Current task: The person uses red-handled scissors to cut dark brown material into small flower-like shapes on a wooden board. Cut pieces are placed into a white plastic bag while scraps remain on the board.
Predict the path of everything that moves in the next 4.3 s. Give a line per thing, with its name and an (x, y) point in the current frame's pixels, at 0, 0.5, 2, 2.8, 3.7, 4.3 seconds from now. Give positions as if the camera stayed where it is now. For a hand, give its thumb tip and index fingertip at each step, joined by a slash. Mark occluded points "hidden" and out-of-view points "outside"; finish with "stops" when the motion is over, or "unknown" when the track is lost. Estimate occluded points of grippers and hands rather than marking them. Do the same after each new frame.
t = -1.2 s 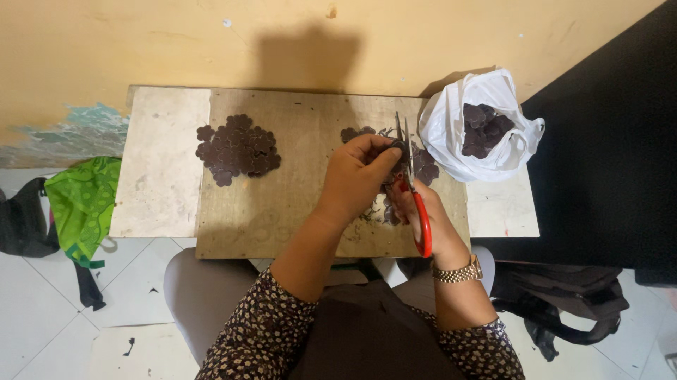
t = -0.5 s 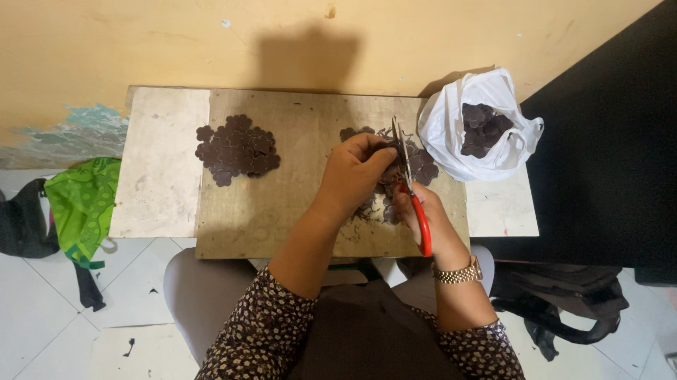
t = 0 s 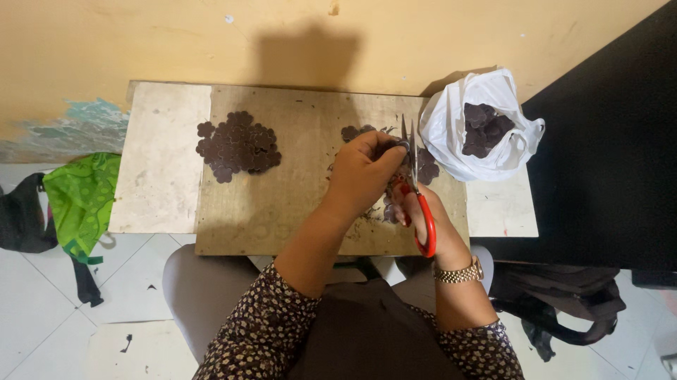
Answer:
left hand: (402, 149)/(401, 151) (399, 149)/(399, 150) (395, 148)/(392, 144) (393, 150)/(386, 133) (400, 148)/(390, 128) (398, 152)/(387, 127)

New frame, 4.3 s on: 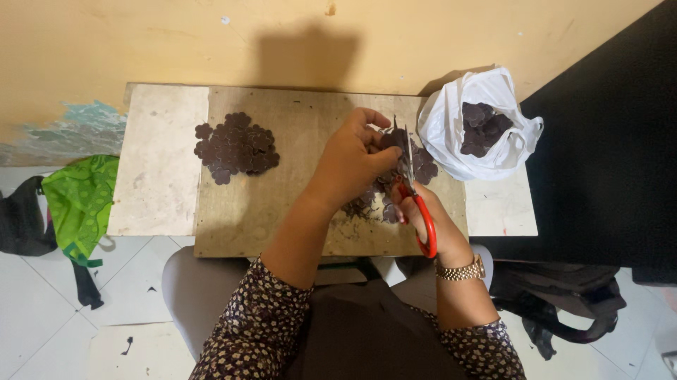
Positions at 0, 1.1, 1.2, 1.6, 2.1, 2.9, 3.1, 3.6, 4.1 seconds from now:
dark brown material piece: (394, 141) (394, 139) (393, 140) (396, 138) (399, 145) (409, 149) (408, 152) (407, 150) (402, 154)
left hand: (396, 152)/(385, 127) (396, 149)/(387, 124) (394, 151)/(386, 127) (397, 149)/(387, 125) (400, 154)/(394, 149) (408, 143)/(408, 148) (410, 159)/(409, 156) (408, 156)/(406, 153) (405, 159)/(404, 155)

